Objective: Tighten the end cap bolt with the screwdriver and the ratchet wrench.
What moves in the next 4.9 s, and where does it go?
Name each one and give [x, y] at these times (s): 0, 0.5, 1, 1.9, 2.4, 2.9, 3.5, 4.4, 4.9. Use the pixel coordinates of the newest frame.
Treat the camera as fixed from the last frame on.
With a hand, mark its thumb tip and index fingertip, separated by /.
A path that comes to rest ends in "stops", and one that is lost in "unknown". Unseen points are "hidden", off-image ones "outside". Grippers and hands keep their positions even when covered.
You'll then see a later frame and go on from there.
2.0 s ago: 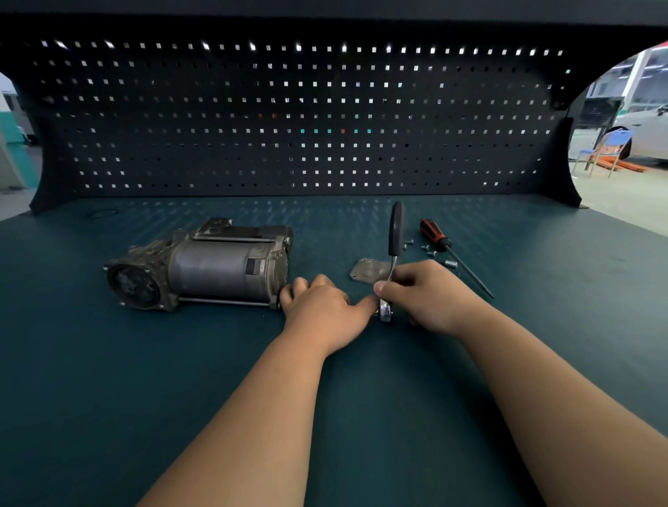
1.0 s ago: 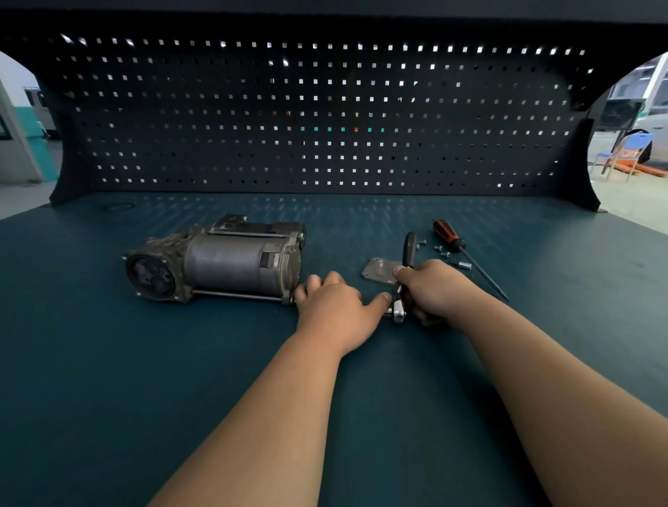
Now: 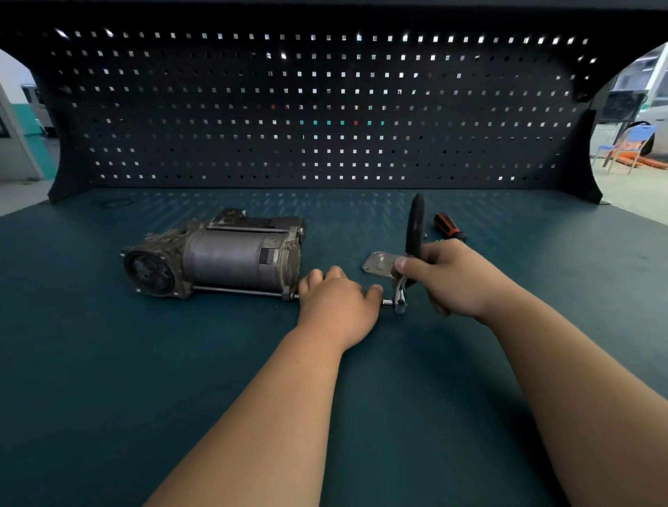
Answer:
ratchet wrench with extension bar: [408, 261] [402, 270] [410, 285] [404, 274] [411, 289] [412, 271] [407, 268] [408, 286] [410, 282]
left hand: [376, 280]/[359, 304] [374, 278]/[358, 299] [362, 280]/[352, 297] [366, 284]/[357, 306] [369, 283]/[356, 303] [365, 283]/[352, 305] [365, 284]/[350, 308] [267, 254]/[257, 223] [297, 297]/[259, 222]
right hand: [397, 258]/[403, 280] [393, 254]/[395, 285] [392, 308]/[391, 295] [393, 258]/[390, 289] [382, 314]/[369, 306] [390, 284]/[397, 293] [392, 261]/[399, 295] [382, 307]/[373, 283] [383, 305]/[386, 297]

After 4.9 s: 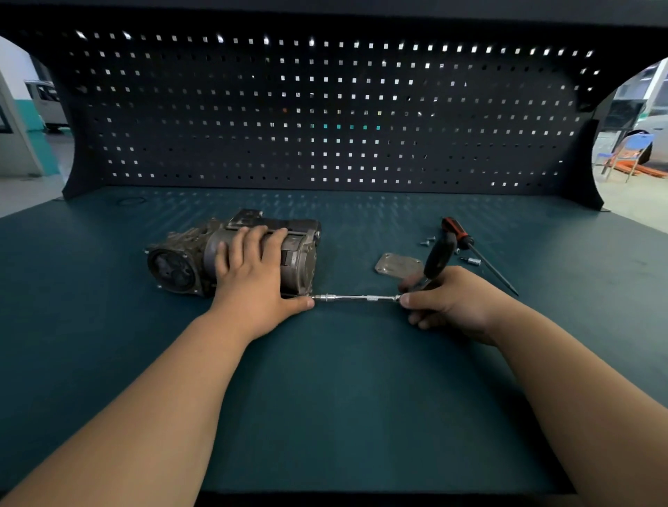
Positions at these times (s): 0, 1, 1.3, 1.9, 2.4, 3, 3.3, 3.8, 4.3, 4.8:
ratchet wrench with extension bar: [424, 282] [419, 268] [456, 253] [453, 246] [446, 242] [450, 241] [447, 246] [442, 247] [436, 267] [443, 255]
left hand: [314, 295]/[279, 223] [316, 293]/[281, 223] [316, 286]/[278, 228] [323, 255]/[319, 243] [312, 255]/[315, 237] [316, 255]/[314, 238] [316, 253]/[314, 237] [325, 262]/[315, 237] [330, 270]/[328, 246] [327, 261]/[326, 252]
right hand: [397, 304]/[400, 296] [396, 284]/[407, 300] [435, 273]/[428, 278] [432, 254]/[422, 250] [421, 255]/[410, 254] [428, 256]/[413, 255] [422, 251]/[405, 247] [411, 244]/[405, 253] [415, 244]/[409, 258] [404, 254]/[399, 270]

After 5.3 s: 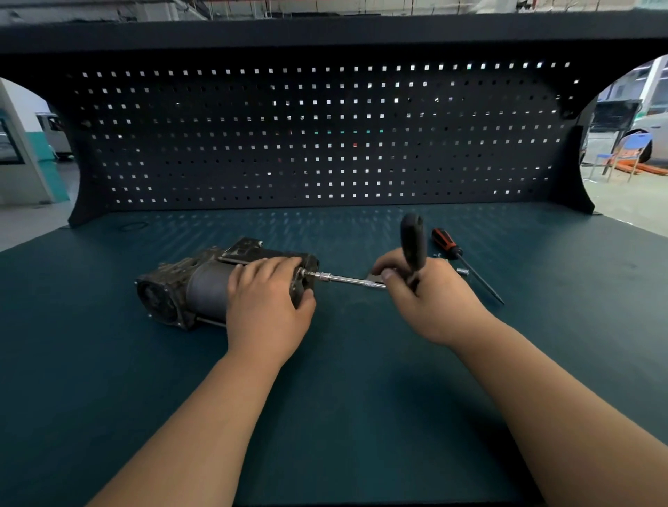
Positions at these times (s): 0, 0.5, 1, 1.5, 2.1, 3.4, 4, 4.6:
ratchet wrench with extension bar: [411, 274] [419, 275] [417, 274] [394, 281] [419, 270] [419, 255] [421, 278] [409, 278]
left hand: [307, 290]/[296, 260] [307, 292]/[306, 265] [305, 295]/[310, 268] [307, 297]/[305, 253] [313, 294]/[312, 260] [309, 282]/[297, 241] [307, 289]/[307, 255] [306, 288]/[292, 248]
right hand: [385, 271]/[372, 277] [389, 259]/[372, 281] [374, 275]/[377, 281] [375, 279]/[376, 277] [384, 258]/[373, 282] [403, 257]/[408, 286] [399, 280]/[393, 259] [394, 286]/[398, 268]

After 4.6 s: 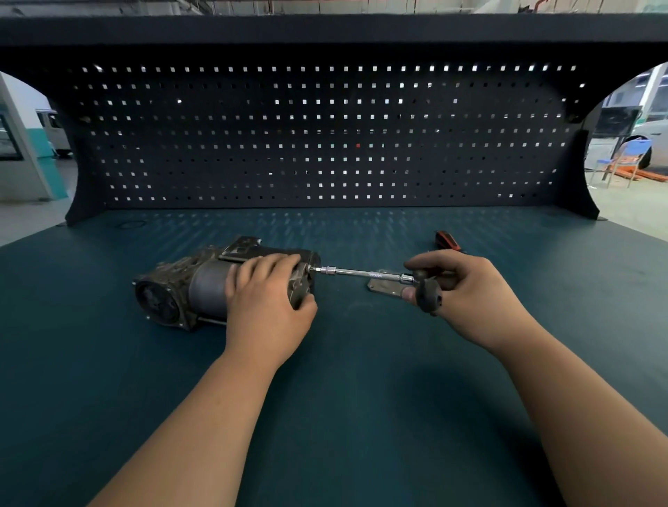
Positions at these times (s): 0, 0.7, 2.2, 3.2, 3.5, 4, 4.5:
ratchet wrench with extension bar: [416, 282] [425, 261] [421, 281] [426, 255] [416, 284] [422, 269] [422, 252]
right hand: [400, 291]/[405, 272] [404, 271]/[399, 277] [400, 285]/[392, 260] [406, 263]/[412, 289] [400, 286]/[408, 265] [400, 277]/[409, 270] [402, 261]/[415, 288]

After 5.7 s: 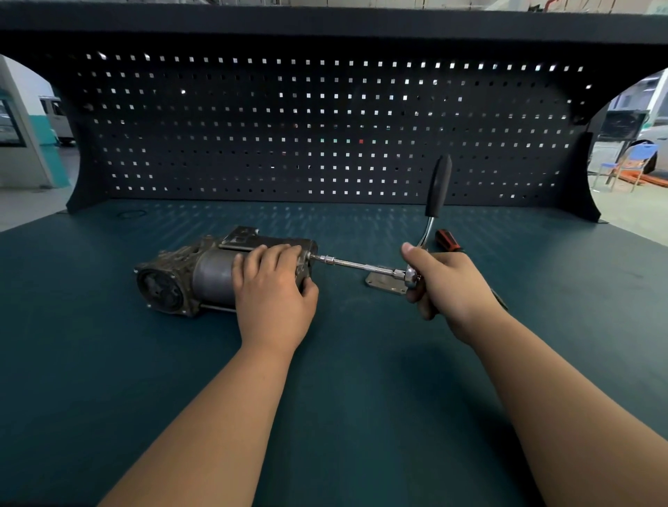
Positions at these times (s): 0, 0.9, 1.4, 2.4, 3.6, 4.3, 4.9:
ratchet wrench with extension bar: [420, 251] [415, 266] [416, 254] [417, 270] [417, 246] [405, 277] [416, 251]
right hand: [403, 243]/[409, 281] [396, 270]/[402, 247] [399, 259]/[403, 261] [396, 274]/[400, 246] [399, 247]/[400, 259] [378, 257]/[382, 278] [396, 253]/[376, 263]

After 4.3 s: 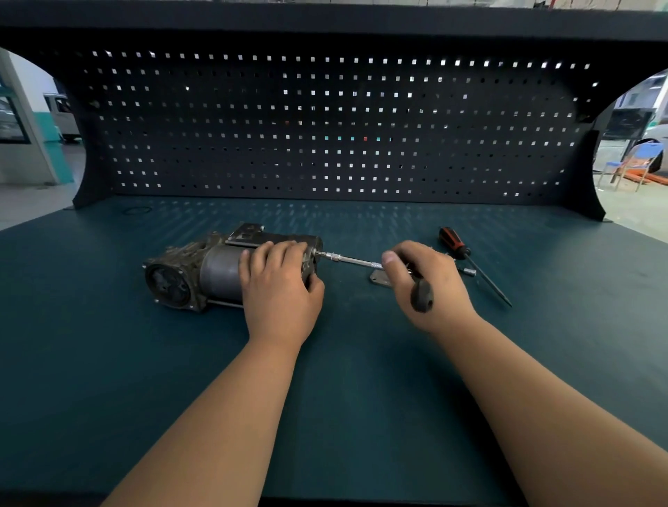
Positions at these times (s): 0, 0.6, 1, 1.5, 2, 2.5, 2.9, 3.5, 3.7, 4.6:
ratchet wrench with extension bar: [410, 274] [422, 248] [413, 277] [417, 277] [416, 264] [424, 260] [418, 279] [417, 268] [416, 263] [415, 272]
right hand: [384, 254]/[388, 275] [402, 250]/[382, 260] [393, 268]/[383, 256] [383, 266]/[380, 250] [385, 257]/[381, 264] [385, 261]/[387, 278] [404, 265]/[387, 250] [389, 263]/[380, 260] [385, 264]/[382, 266] [392, 271]/[393, 279]

